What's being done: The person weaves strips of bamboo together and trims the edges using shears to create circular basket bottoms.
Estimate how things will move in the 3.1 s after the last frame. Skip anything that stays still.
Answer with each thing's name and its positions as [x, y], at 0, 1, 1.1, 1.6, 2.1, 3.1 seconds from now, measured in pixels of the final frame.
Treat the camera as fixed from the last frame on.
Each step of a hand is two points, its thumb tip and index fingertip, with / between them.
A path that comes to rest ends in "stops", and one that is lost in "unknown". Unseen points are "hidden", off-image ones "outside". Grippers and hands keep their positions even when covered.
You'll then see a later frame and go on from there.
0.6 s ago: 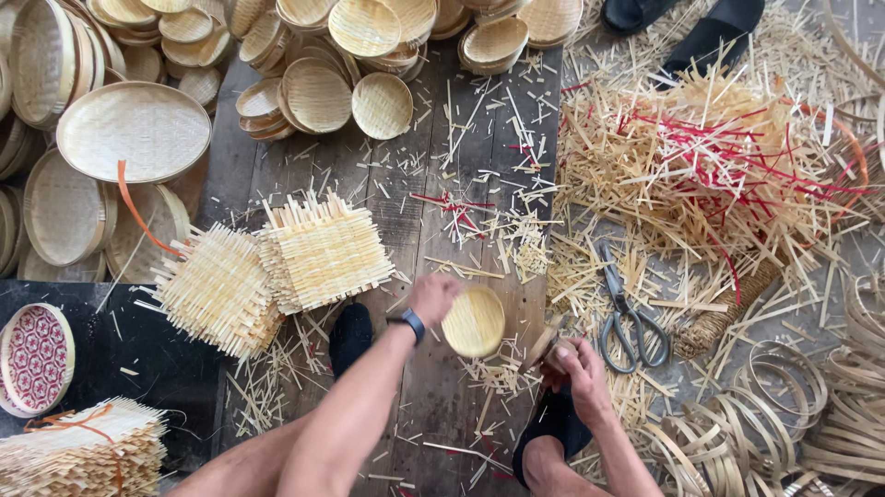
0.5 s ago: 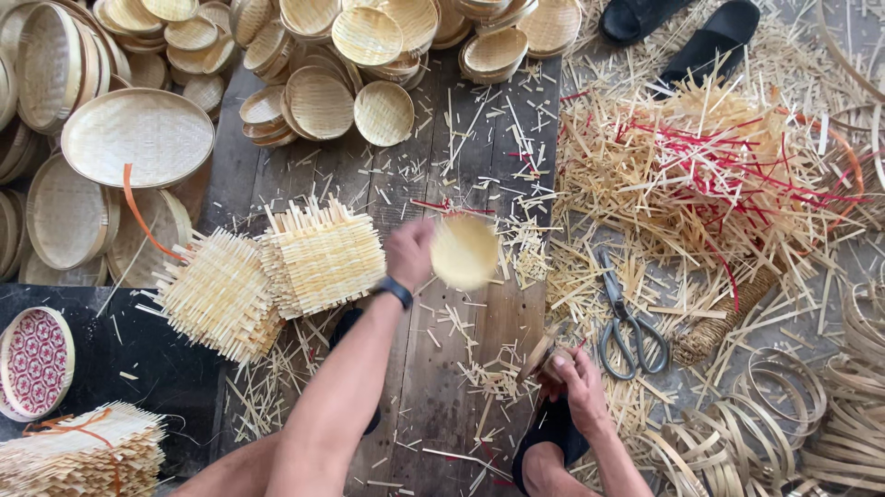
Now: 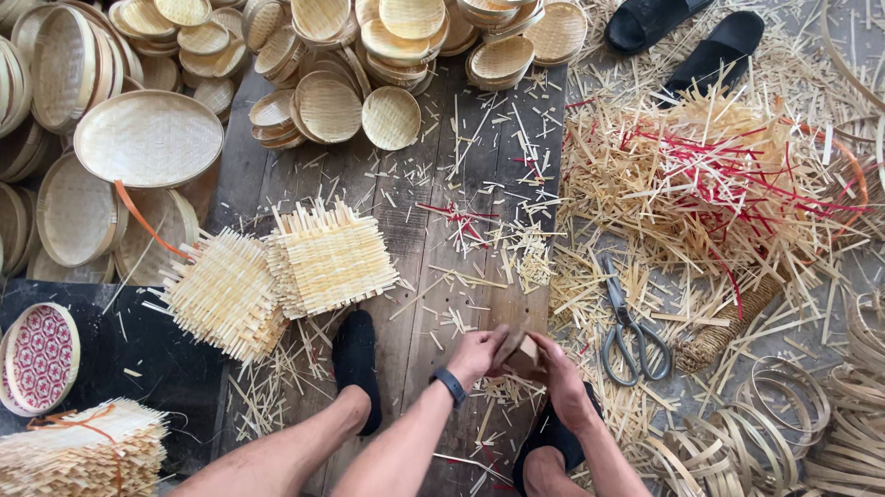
round wooden disc: [520, 352] [503, 339] [503, 339] hidden hidden hidden
square woven bamboo mat: [333, 260] [334, 239] [420, 259] [511, 337] stops
left hand: [505, 326]/[503, 332] [362, 263]/[362, 269] [428, 308]/[429, 317] [477, 333]/[458, 316] [477, 336]/[471, 330] [475, 329]/[462, 313]
right hand: [555, 349]/[529, 338] [546, 337]/[539, 337] [565, 334]/[544, 332] [539, 346]/[540, 335] [541, 347]/[542, 336] [770, 374]/[766, 378]

